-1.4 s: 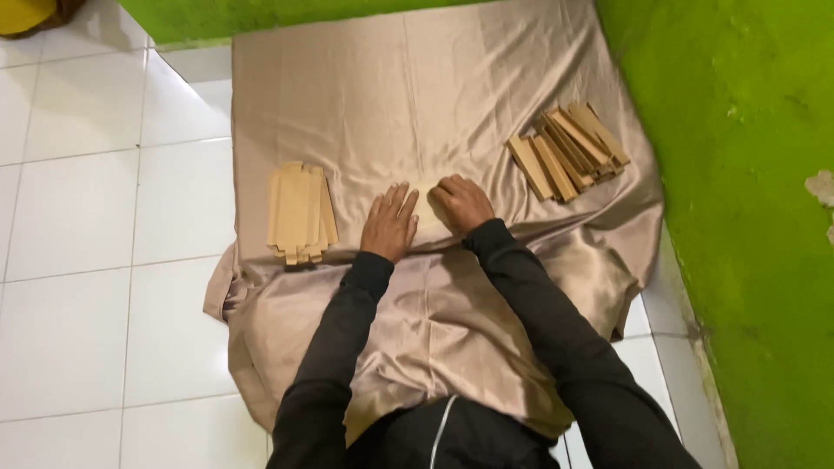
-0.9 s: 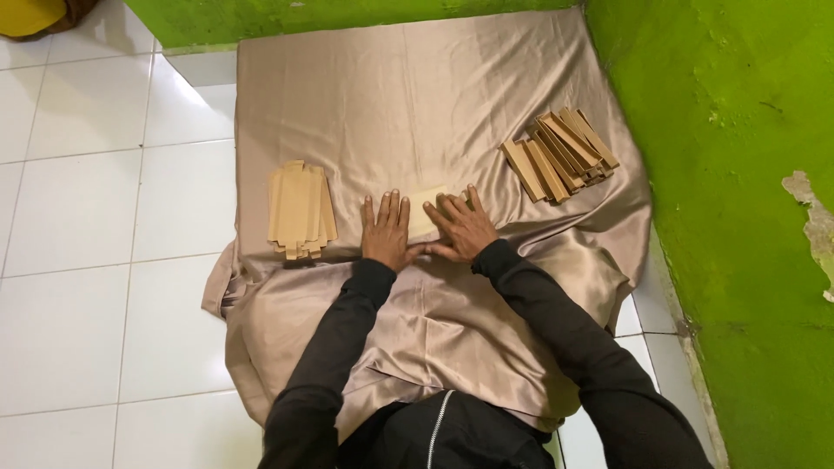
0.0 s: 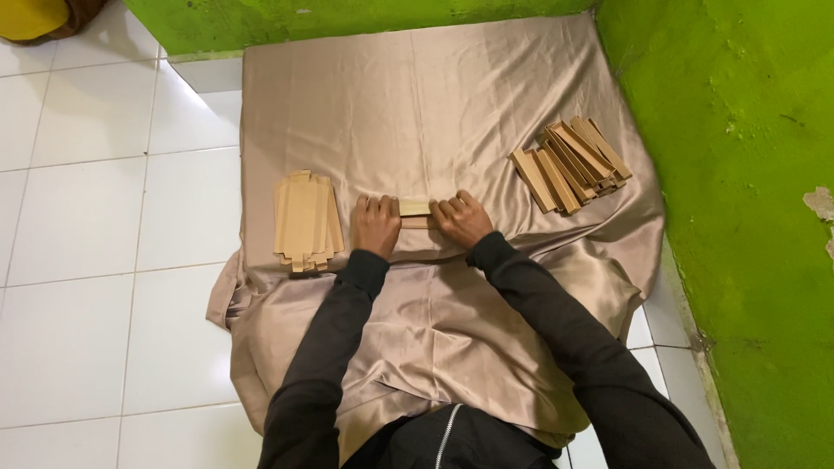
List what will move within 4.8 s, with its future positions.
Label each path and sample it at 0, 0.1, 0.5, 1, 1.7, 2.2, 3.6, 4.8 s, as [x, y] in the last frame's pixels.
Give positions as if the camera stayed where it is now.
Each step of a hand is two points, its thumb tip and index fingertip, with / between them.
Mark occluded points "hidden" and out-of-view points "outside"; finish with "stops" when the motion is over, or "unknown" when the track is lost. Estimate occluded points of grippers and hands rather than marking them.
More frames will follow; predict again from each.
die-cut cardboard box blank: [416, 215] [414, 214] [418, 230] [412, 220] [418, 233] [412, 198] [416, 227] [417, 200]
left hand: [393, 204]/[392, 206] [389, 208]/[391, 200] [391, 214]/[391, 213] [390, 217]/[376, 193] [397, 224]/[399, 221] [391, 212]/[391, 215] [406, 260]/[397, 228] [407, 213]/[409, 212]
right hand: [437, 209]/[433, 206] [440, 207]/[432, 199] [437, 208]/[441, 206] [435, 226]/[440, 199] [440, 225]/[436, 218] [434, 212]/[440, 212] [436, 261]/[433, 230] [431, 211]/[430, 207]

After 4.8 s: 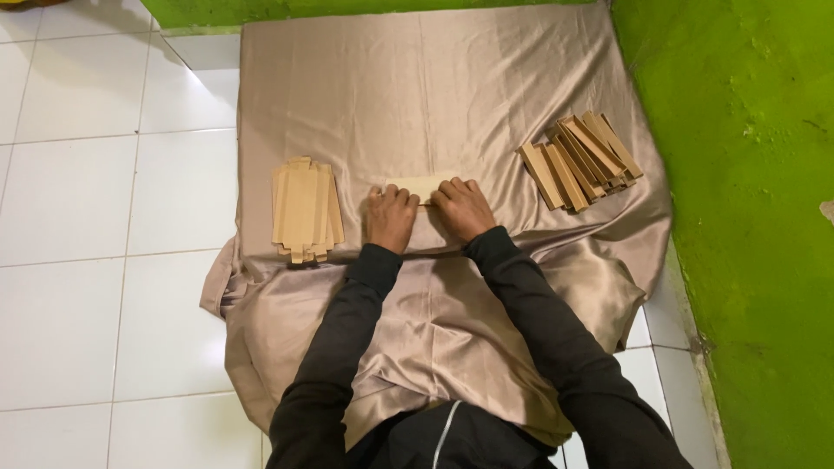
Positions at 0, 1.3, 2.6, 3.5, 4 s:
die-cut cardboard box blank: [421, 191] [431, 218] [413, 198] [414, 210] [415, 206]
left hand: [411, 205]/[413, 204] [417, 205]/[429, 197] [401, 227]/[400, 210] [395, 229]/[397, 220] [400, 218]/[400, 217]
right hand: [435, 203]/[434, 199] [442, 243]/[439, 222] [433, 218]/[431, 208] [439, 213]/[438, 206] [432, 215]/[435, 213]

